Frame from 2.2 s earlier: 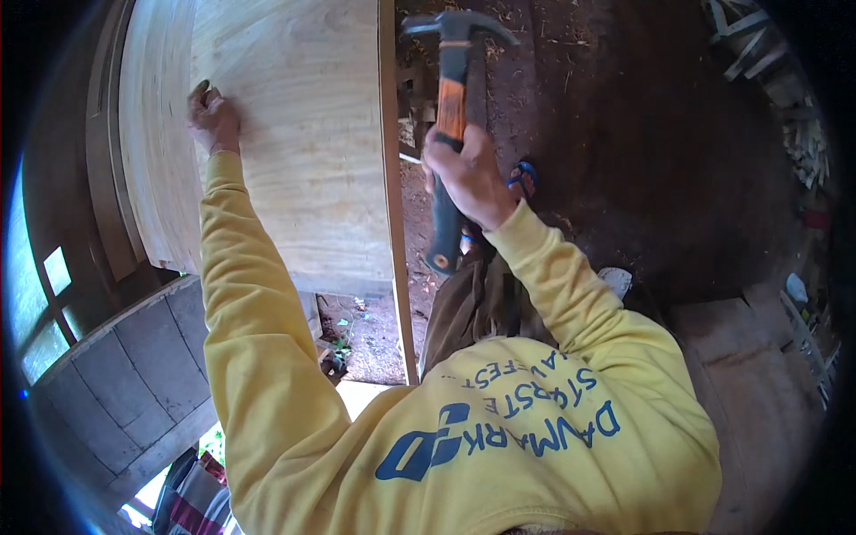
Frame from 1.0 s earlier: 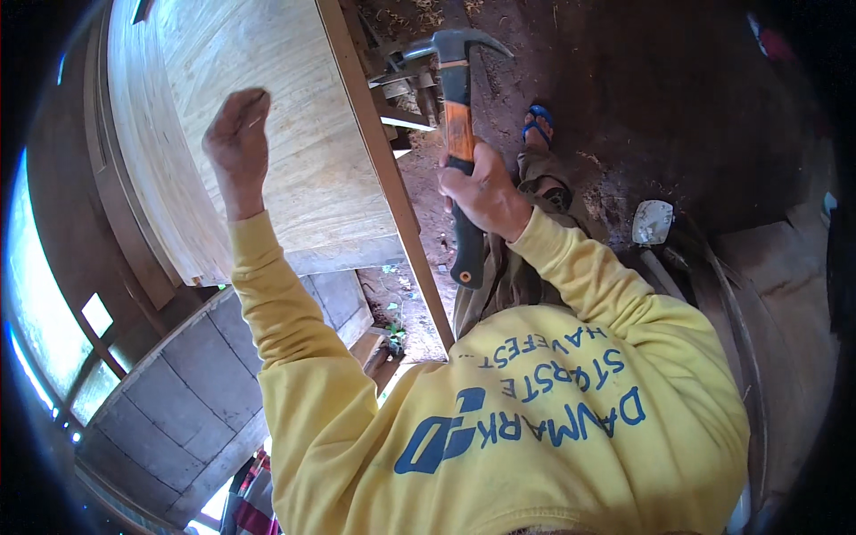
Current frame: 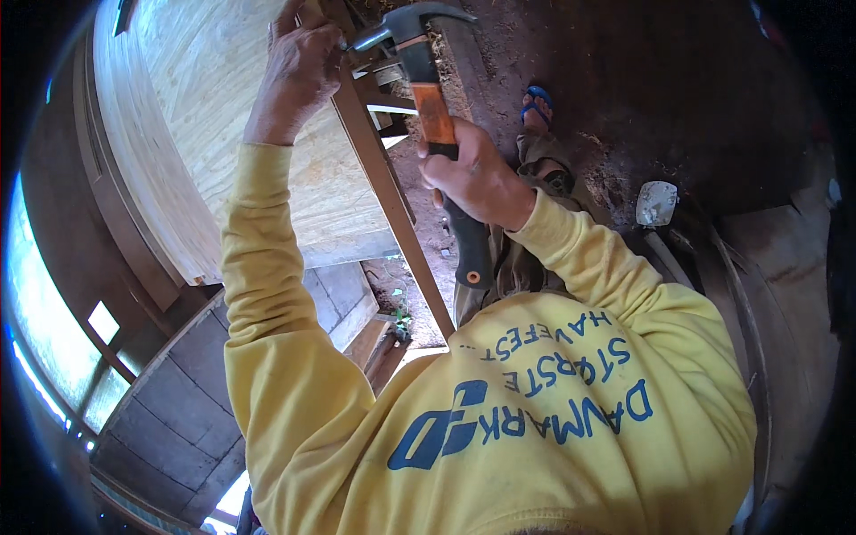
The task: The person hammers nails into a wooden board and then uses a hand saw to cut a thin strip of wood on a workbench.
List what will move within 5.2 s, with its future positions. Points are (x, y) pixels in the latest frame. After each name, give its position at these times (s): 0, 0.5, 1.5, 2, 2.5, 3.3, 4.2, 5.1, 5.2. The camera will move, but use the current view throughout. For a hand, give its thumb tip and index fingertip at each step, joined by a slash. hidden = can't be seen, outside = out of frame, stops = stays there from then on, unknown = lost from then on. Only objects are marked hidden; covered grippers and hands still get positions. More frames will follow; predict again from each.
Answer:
orange and black claw hammer: (435, 118) (440, 114) (476, 95) (423, 116) (470, 93) (458, 103) (409, 131) (409, 138) (416, 119)
left hand: (339, 40)/(340, 49) (330, 35)/(330, 50) (363, 91)/(287, 42) (356, 91)/(290, 48) (358, 88)/(289, 45) (352, 85)/(265, 58) (317, 90)/(256, 66) (300, 87)/(250, 70) (301, 88)/(253, 71)
right hand: (425, 162)/(423, 149) (429, 149)/(428, 140) (440, 159)/(442, 148) (413, 158)/(417, 153) (430, 142)/(435, 135) (422, 146)/(428, 136) (402, 164)/(407, 156) (394, 175)/(398, 168) (399, 160)/(406, 154)

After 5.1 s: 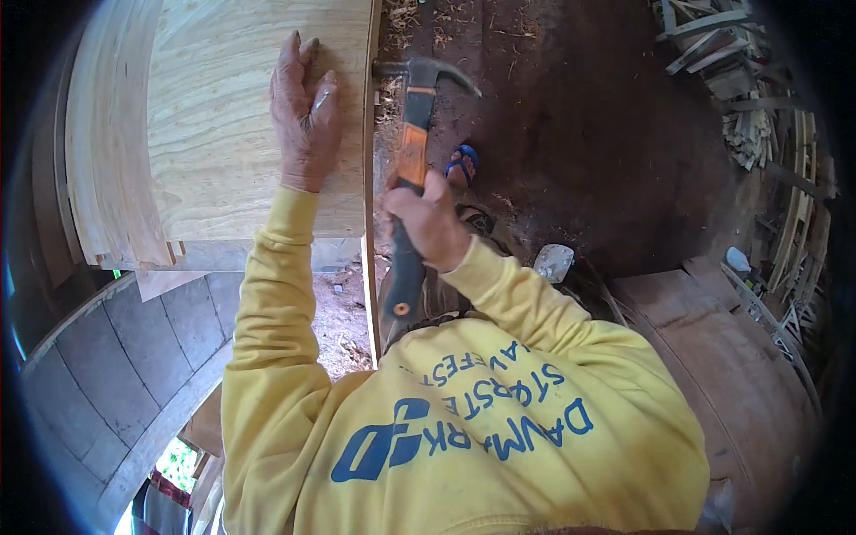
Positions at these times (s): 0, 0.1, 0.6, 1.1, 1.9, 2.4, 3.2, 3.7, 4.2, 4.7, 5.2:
orange and black claw hammer: (412, 159) (428, 145) (419, 139) (424, 121) (547, 85) outside hidden hidden hidden hidden hidden
left hand: (331, 72)/(298, 30) (331, 73)/(298, 32) (329, 70)/(305, 31) (365, 77)/(331, 39) outside outside unknown
right hand: (387, 188)/(390, 183) (401, 175)/(404, 172) (392, 178)/(395, 174) (410, 153)/(412, 153) (537, 91)/(541, 97) (551, 5)/(551, 12) unknown

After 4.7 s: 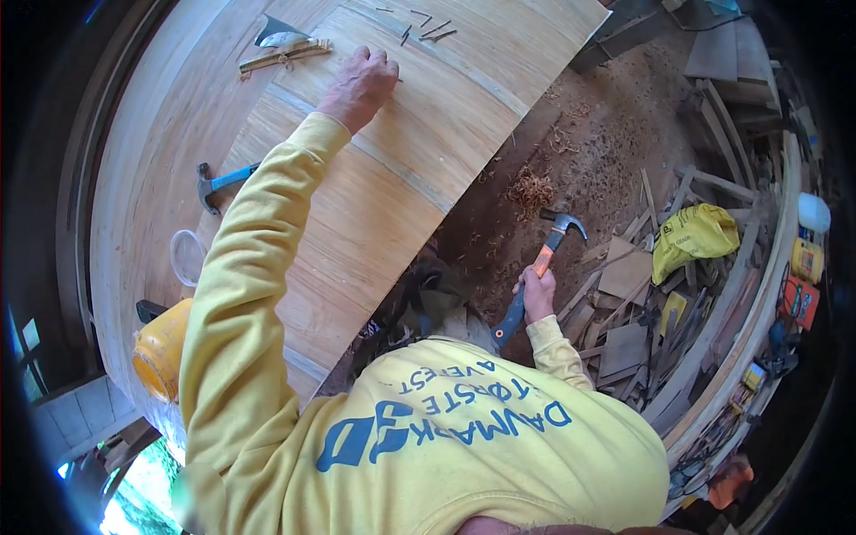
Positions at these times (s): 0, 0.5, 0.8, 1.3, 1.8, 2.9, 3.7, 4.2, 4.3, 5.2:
orange and black claw hammer: (542, 263) (542, 202) (397, 296) (374, 433) (358, 477) (369, 514) outside (388, 526) (385, 527) (363, 526)
small metal nail: (399, 80) (302, 201) (258, 388) (247, 457) (271, 498) hidden (315, 521) (284, 504) stops
left hand: (378, 75)/(384, 68) (300, 203)/(300, 201) (259, 385)/(259, 383) (240, 461)/(240, 458) (267, 498)/(266, 494) (286, 497)/(275, 497) (316, 523)/(309, 518) (282, 508)/(280, 501) (280, 507)/(278, 500) (278, 506)/(270, 498)
right hand: (525, 264)/(526, 266) (518, 209)/(517, 207) (397, 307)/(398, 302) (387, 443)/(380, 431) (378, 484)/(369, 472) (384, 518)/(378, 506) (383, 534)/(379, 528) (401, 533)/(394, 525) (399, 534)/(391, 526) (378, 533)/(366, 526)

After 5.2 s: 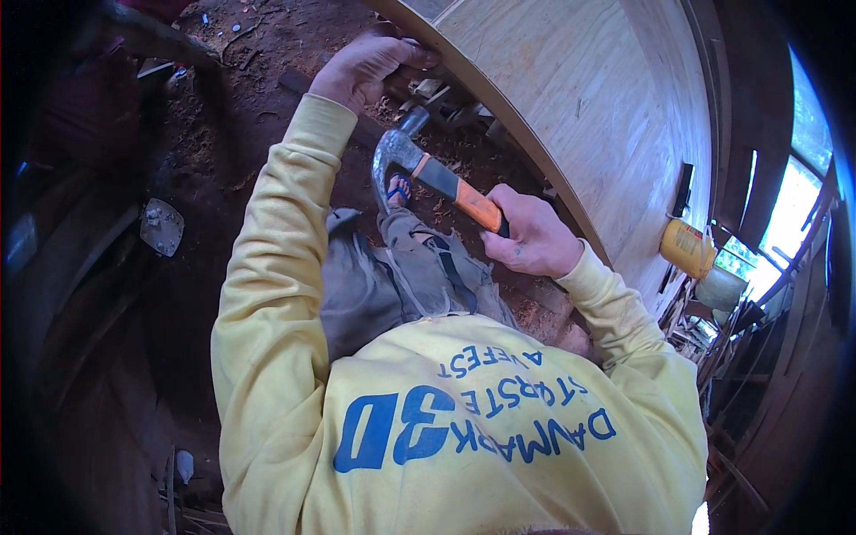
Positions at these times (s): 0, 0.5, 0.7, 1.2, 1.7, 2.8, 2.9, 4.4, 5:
orange and black claw hammer: (479, 209) (481, 189) (480, 185) (482, 182) (485, 181) (486, 207) (483, 217) (477, 218) (507, 140)
left hand: (428, 49)/(428, 40) (426, 52)/(430, 44) (431, 58)/(432, 51) (432, 54)/(441, 37) (425, 53)/(429, 37) (359, 193)/(356, 185) (359, 192)/(356, 185) (348, 184)/(351, 180) (350, 181)/(353, 178)
right hand: (485, 237)/(495, 213) (495, 214)/(502, 187) (498, 210)/(504, 185) (502, 207)/(507, 181) (502, 203)/(511, 178) (513, 225)/(518, 203) (512, 227)/(518, 204) (506, 227)/(510, 199) (515, 175)/(526, 155)

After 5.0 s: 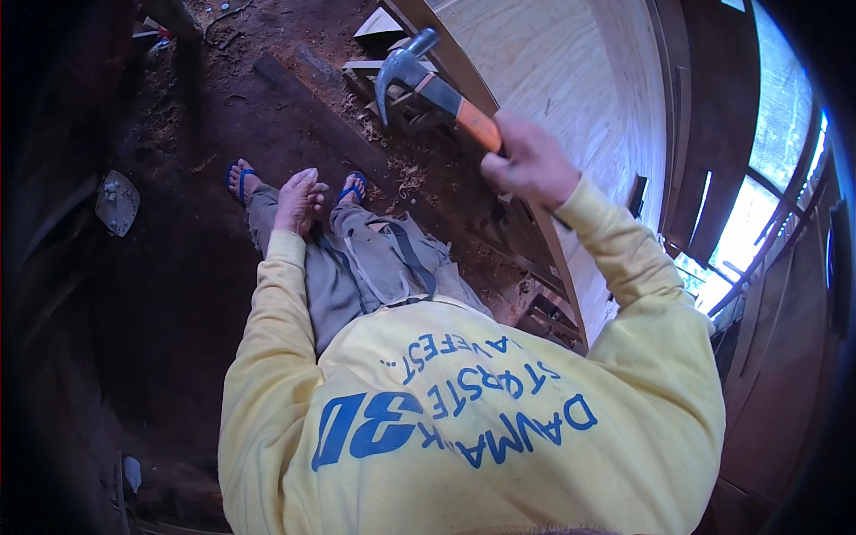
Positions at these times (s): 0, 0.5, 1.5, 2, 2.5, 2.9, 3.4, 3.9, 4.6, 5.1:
orange and black claw hammer: (479, 127) (456, 154) (450, 165) (469, 144) (474, 131) (484, 131) (463, 145) (466, 156) (488, 254) (493, 265)
small metal nail: (547, 107) (547, 107) (547, 107) (547, 107) (547, 107) (547, 107) (547, 107) (547, 107) (547, 107) (482, 132)
left hand: (313, 166)/(316, 165) (311, 166)/(314, 165) (306, 164)/(309, 163) (307, 160)/(311, 160) (305, 160)/(309, 160) (304, 159)/(307, 159) (300, 159)/(304, 158) (300, 161)/(304, 159) (530, 87)/(519, 78) (548, 117)/(550, 112)
right hand: (484, 160)/(495, 143) (473, 184)/(483, 159) (472, 184)/(479, 164) (483, 180)/(491, 162) (480, 157)/(494, 143) (489, 155)/(496, 140) (480, 172)/(489, 151) (485, 176)/(494, 156) (493, 273)/(499, 259) (495, 283)/(498, 272)

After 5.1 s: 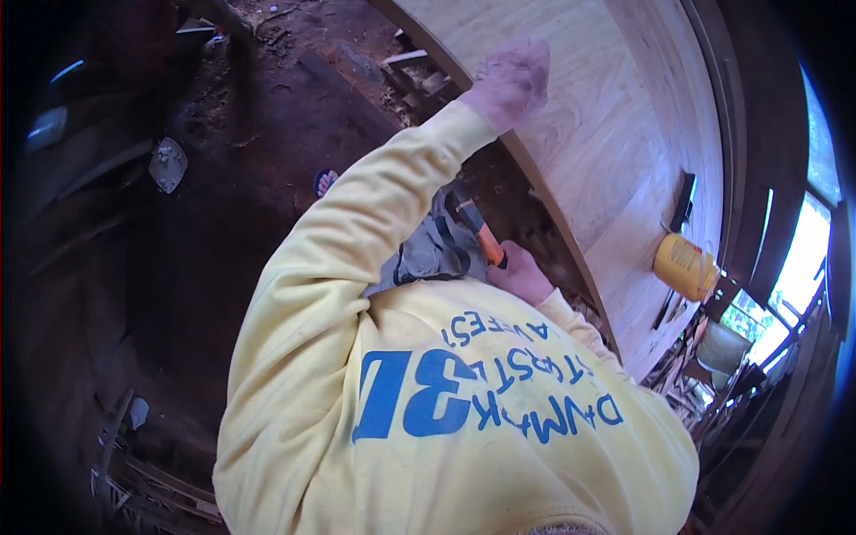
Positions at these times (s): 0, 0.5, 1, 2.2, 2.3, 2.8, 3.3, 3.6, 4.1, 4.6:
orange and black claw hammer: (491, 246) (443, 256) (444, 241) (437, 194) (437, 194) (447, 155) (449, 136) (441, 147) (457, 123) (444, 144)
small metal nail: (443, 77) (378, 116) (408, 51) (409, 39) stops
left hand: (529, 64)/(532, 59) (384, 116)/(387, 112) (412, 53)/(414, 51) (415, 34)/(418, 29) (415, 32)/(418, 26) (411, 36)/(415, 28) (410, 34)/(417, 30) stops
right hand: (488, 265)/(497, 256) (450, 279)/(458, 266) (446, 267)/(459, 253) (446, 223)/(457, 212) (445, 221)/(457, 210) (454, 183)/(469, 166) (460, 163)/(471, 148) (458, 168)/(471, 147) (466, 157)/(481, 135) (463, 164)/(476, 138)

